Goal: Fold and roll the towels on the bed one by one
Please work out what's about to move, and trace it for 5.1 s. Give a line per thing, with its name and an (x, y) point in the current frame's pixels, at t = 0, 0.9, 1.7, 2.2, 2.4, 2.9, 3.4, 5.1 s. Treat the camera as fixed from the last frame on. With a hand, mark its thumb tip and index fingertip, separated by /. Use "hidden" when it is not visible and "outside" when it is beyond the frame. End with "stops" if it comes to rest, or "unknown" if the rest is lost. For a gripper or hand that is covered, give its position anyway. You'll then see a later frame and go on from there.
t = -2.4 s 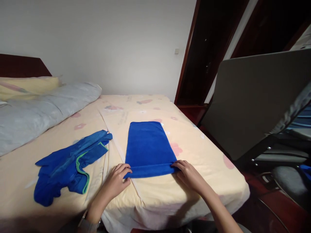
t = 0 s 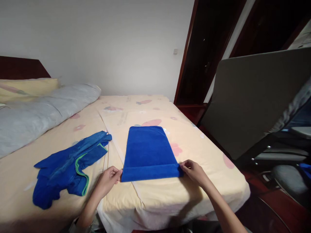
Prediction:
royal blue towel: (149, 154) (149, 152) (148, 146) (148, 146) (148, 146) (150, 149) (150, 156) (149, 147)
left hand: (123, 169)/(119, 175) (123, 180)/(133, 171) (127, 157)/(125, 162) (129, 156)/(127, 161) (129, 156)/(127, 159) (127, 161)/(126, 162) (126, 170)/(120, 173) (127, 155)/(125, 160)
right hand: (181, 164)/(182, 167) (178, 173)/(169, 166) (174, 154)/(172, 154) (173, 152)/(173, 152) (173, 152)/(173, 152) (179, 156)/(178, 155) (179, 165)/(180, 164) (174, 151)/(173, 151)

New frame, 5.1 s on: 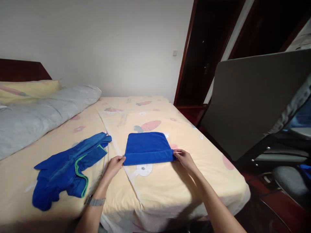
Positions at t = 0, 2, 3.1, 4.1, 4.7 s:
royal blue towel: (148, 148) (150, 160) (150, 158) (149, 151) (149, 151)
left hand: (127, 157)/(125, 162) (128, 171)/(125, 173) (124, 178)/(130, 170) (128, 157)/(125, 161) (129, 156)/(126, 157)
right hand: (173, 152)/(173, 152) (179, 165)/(181, 173) (181, 172)/(172, 162) (172, 153)/(172, 154) (173, 152)/(175, 155)

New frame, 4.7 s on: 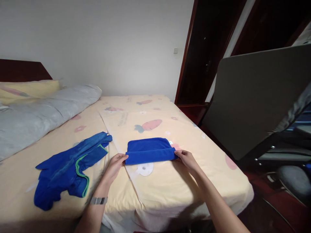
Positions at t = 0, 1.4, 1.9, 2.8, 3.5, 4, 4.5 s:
royal blue towel: (150, 151) (153, 165) (153, 169) (151, 159) (150, 151) (150, 156) (153, 165)
left hand: (129, 156)/(127, 157) (128, 169)/(128, 166) (128, 185)/(132, 176) (127, 163)/(125, 157) (128, 152)/(129, 152) (127, 162)/(128, 158) unknown
right hand: (174, 151)/(176, 154) (182, 164)/(180, 160) (184, 181)/(176, 169) (177, 156)/(177, 151) (173, 149)/(170, 144) (174, 159)/(173, 154) (178, 158)/(175, 155)

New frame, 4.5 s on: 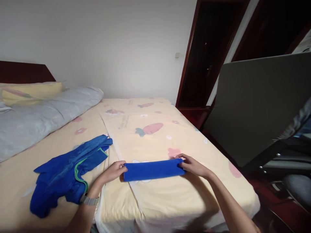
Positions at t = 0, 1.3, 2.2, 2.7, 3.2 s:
royal blue towel: (154, 170) (160, 167) (174, 148) (199, 144) (203, 146)
right hand: (180, 164)/(177, 161) (186, 163)/(178, 155) (194, 147)/(190, 144) (205, 151)/(205, 151) (219, 156)/(221, 154)

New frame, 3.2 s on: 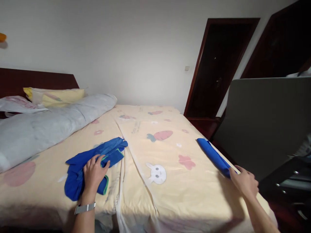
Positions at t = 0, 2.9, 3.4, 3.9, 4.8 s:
faded blue towel: (101, 155) hidden hidden outside (164, 155)

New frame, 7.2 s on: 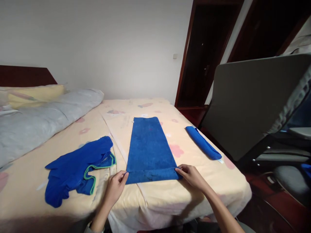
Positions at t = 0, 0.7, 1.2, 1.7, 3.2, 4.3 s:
left hand: (128, 173)/(129, 177) (127, 181)/(127, 182) (126, 181)/(128, 181) (128, 180)/(131, 182) (127, 172)/(129, 170) (141, 183)/(144, 183)
right hand: (176, 168)/(177, 174) (177, 173)/(180, 179) (178, 174)/(181, 178) (182, 175)/(179, 175) (178, 166)/(176, 166) (167, 181)/(163, 178)

